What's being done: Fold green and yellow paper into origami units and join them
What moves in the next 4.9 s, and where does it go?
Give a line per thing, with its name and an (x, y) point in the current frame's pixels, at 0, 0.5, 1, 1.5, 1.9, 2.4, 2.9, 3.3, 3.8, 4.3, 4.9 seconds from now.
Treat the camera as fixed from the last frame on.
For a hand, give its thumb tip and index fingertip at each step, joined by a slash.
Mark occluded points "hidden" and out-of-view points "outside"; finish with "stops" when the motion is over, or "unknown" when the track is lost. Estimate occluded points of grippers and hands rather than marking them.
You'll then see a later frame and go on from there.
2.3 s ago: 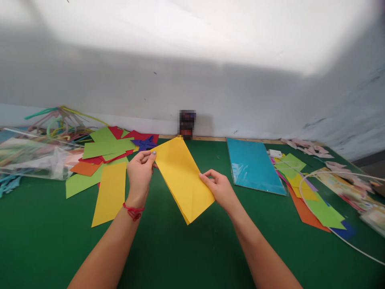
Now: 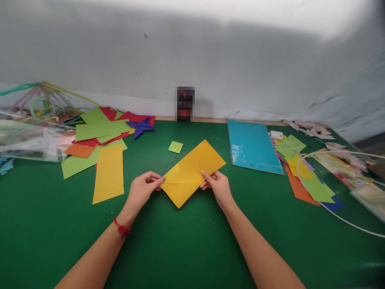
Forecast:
folded yellow paper: (192, 172) (206, 157) (190, 174) (192, 181) (190, 178) (190, 177) (192, 172) (188, 172) (177, 193) (177, 185) (177, 184)
left hand: (166, 179)/(162, 179) (161, 172)/(158, 169) (170, 188)/(173, 172) (170, 191)/(177, 191) (168, 190)/(179, 184) (171, 192)/(179, 186) (170, 186)/(174, 184) (163, 176)/(165, 169) (176, 191)/(180, 186) (177, 189)/(185, 185) (180, 195)/(187, 193)
right hand: (202, 172)/(203, 173) (211, 168)/(210, 167) (205, 182)/(196, 177) (209, 179)/(201, 176) (210, 179)/(205, 174) (194, 191)/(189, 188) (193, 185)/(193, 187) (201, 180)/(197, 180) (194, 196)/(192, 194) (196, 191)/(194, 190) (198, 193)/(198, 191)

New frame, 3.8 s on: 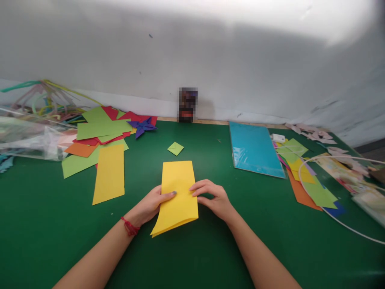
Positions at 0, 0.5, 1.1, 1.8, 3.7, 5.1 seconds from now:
folded yellow paper: (179, 195) (178, 187) (179, 186) (185, 208) (187, 192) (190, 208)
left hand: (177, 193)/(182, 188) (178, 191)/(187, 188) (182, 197)/(189, 196) (181, 201)/(188, 191) unknown
right hand: (196, 199)/(193, 197) (198, 194)/(196, 193) (200, 195)/(200, 194) (201, 186)/(196, 176) (201, 181)/(203, 186) (195, 189)/(195, 189)

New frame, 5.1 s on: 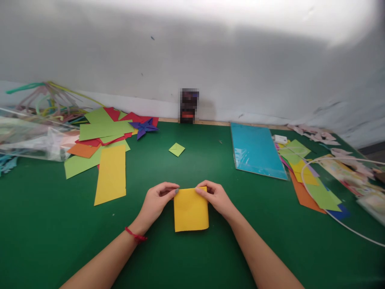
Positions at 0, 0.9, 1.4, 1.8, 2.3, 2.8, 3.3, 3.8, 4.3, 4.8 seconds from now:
folded yellow paper: (191, 210) (191, 201) (194, 197) (194, 194) (192, 200) (193, 201) (192, 200) (191, 203) (191, 210) (192, 223)
left hand: (178, 189)/(179, 188) (177, 188)/(178, 188) (180, 181)/(181, 180) (182, 177)/(182, 177) (180, 181)/(182, 184) (181, 184)/(182, 184) (181, 183)/(182, 184) (180, 185)/(182, 186) (184, 190)/(187, 191) (188, 195)/(191, 197)
right hand: (197, 190)/(196, 190) (198, 191)/(201, 191) (201, 186)/(203, 185) (200, 180)/(202, 181) (199, 187)/(201, 188) (200, 187)/(202, 189) (200, 187)/(203, 189) (198, 189)/(200, 187) (197, 190)/(199, 194) (195, 196)/(196, 199)

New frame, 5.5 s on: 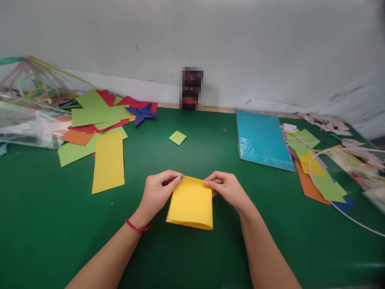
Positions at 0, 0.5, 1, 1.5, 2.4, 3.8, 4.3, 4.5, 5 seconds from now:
folded yellow paper: (191, 202) (187, 195) (181, 191) (182, 183) (175, 173) (186, 204) (187, 214) (190, 216) (185, 208)
left hand: (181, 178)/(183, 180) (175, 173)/(176, 174) (171, 169)/(171, 170) (167, 166)/(168, 166) (158, 161)/(158, 160) (182, 182)/(184, 180) (185, 187)/(187, 193) (188, 187)/(187, 193) (182, 180)/(177, 190)
right hand: (203, 182)/(205, 184) (201, 176)/(195, 181) (196, 179)/(190, 181) (194, 179)/(193, 183) (192, 179)/(192, 176) (196, 189)/(195, 194) (192, 188)/(190, 195) (193, 189)/(190, 196) (196, 187)/(194, 193)

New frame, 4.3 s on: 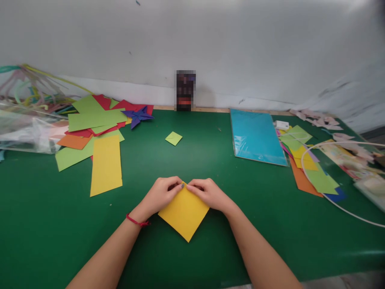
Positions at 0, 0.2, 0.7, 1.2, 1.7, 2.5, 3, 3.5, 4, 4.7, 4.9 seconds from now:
folded yellow paper: (185, 211) (187, 213) (183, 205) (181, 204) (188, 210) (179, 196) (202, 193) (195, 212) (200, 209) (209, 198) (214, 188)
left hand: (182, 185)/(184, 191) (184, 185)/(184, 192) (179, 179)/(174, 189) (175, 174)/(173, 184) (186, 183)/(187, 190) (174, 172)/(173, 178) (182, 180)/(185, 183) (186, 188)/(188, 196) (185, 190)/(188, 197) (182, 187)/(183, 195) (180, 181)/(181, 189)
right hand: (189, 186)/(187, 194) (190, 187)/(187, 194) (192, 185)/(190, 191) (194, 184)/(192, 189) (191, 186)/(189, 190) (196, 181)/(194, 184) (201, 172)/(200, 175) (191, 186)/(190, 188) (196, 184)/(194, 187) (209, 172)/(208, 175) (216, 166)/(215, 169)

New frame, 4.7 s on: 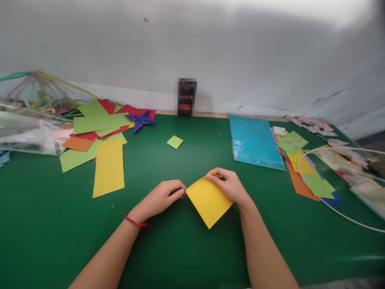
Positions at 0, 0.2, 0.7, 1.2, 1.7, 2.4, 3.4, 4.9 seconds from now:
folded yellow paper: (209, 200) (214, 191) (197, 196) (193, 210) (187, 203) (195, 211) (189, 203) (189, 216)
left hand: (184, 189)/(184, 197) (181, 183)/(183, 191) (184, 180)/(186, 186) (187, 191)/(190, 195) (182, 186)/(185, 190) (188, 191)/(191, 193) (183, 183)/(186, 189) (186, 188)/(187, 193)
right hand: (209, 175)/(208, 178) (216, 169)/(215, 172) (199, 177)/(199, 181) (194, 189)/(189, 190) (202, 182)/(199, 185) (195, 187)/(193, 191) (191, 183)/(188, 183) (193, 190)/(192, 192)

